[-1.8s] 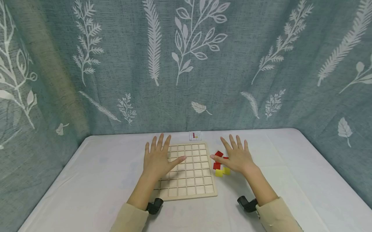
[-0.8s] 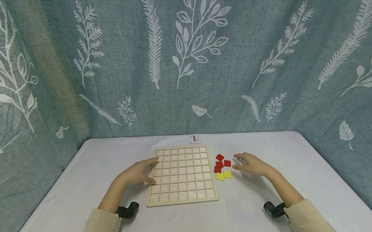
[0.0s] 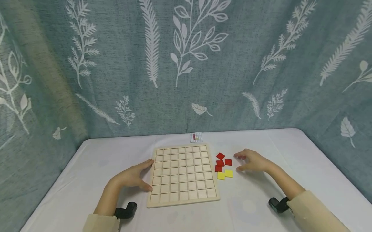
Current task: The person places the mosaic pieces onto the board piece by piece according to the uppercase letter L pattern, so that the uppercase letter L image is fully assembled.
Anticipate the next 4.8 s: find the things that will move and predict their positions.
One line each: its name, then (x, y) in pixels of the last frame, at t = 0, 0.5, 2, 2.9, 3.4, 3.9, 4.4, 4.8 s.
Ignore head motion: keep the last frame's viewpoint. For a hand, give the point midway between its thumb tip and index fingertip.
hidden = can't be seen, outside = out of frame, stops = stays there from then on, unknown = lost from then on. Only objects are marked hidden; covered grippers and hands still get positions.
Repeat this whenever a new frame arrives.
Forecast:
red square mosaic tile: (228, 162) (228, 162) (230, 163) (208, 155) (191, 156) (186, 157) (180, 157) (177, 157)
right hand: (226, 162) (222, 161) (224, 162) (202, 155) (186, 156) (180, 157) (175, 156) (172, 156)

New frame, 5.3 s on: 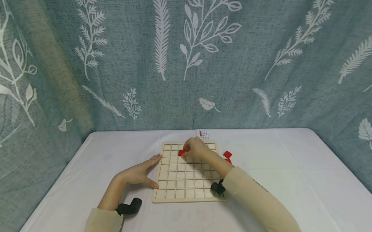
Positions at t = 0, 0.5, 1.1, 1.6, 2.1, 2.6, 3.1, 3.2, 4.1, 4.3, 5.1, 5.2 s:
red square mosaic tile: (228, 161) (228, 161) (228, 161) (228, 161) (228, 161) (228, 161) (227, 161) (227, 161) (228, 159) (228, 158) (230, 151) (230, 151)
right hand: (176, 152) (177, 148) (202, 143) (222, 147) (222, 152) (220, 156) (220, 159) (219, 159) (220, 159) (220, 158) (222, 152) (222, 152)

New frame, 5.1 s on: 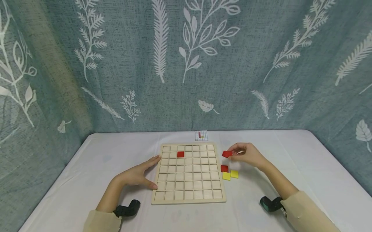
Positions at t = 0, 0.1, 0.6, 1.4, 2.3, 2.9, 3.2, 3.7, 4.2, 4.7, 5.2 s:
red square mosaic tile: (229, 153) (229, 153) (219, 154) (191, 157) (182, 161) stops
right hand: (221, 154) (220, 154) (211, 154) (183, 157) (174, 160) (172, 160) (173, 160) (175, 154) (189, 145) (209, 142) (216, 142)

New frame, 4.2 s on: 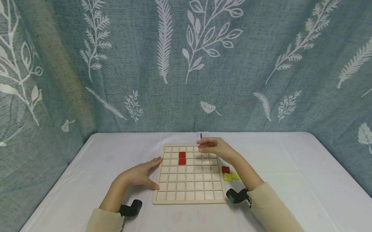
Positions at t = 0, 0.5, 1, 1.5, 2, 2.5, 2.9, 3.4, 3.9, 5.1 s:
red square mosaic tile: (227, 155) (227, 155) (227, 155) (227, 155) (227, 155) (227, 155) (228, 155) (228, 155) (227, 153) (190, 158)
right hand: (191, 146) (210, 143) (218, 143) (218, 147) (218, 151) (219, 154) (219, 154) (219, 155) (219, 153) (182, 159)

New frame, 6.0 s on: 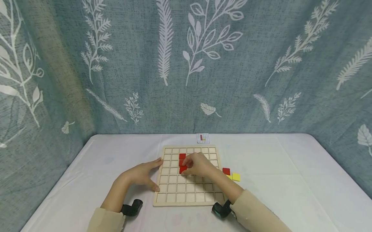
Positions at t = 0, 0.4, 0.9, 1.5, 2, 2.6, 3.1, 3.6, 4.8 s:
right hand: (175, 169) (174, 169) (174, 169) (177, 160) (199, 158) (221, 162) (221, 165) (220, 169) (221, 168)

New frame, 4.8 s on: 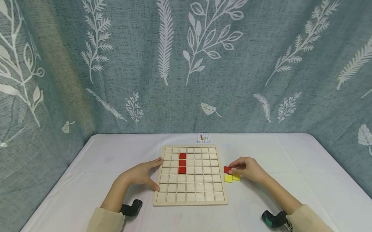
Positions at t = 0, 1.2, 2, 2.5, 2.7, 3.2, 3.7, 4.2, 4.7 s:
red square mosaic tile: (228, 169) (229, 166) (225, 165) (209, 165) (200, 166) (188, 171) (185, 177) stops
right hand: (221, 168) (223, 165) (219, 164) (202, 165) (194, 166) (183, 170) (177, 175) stops

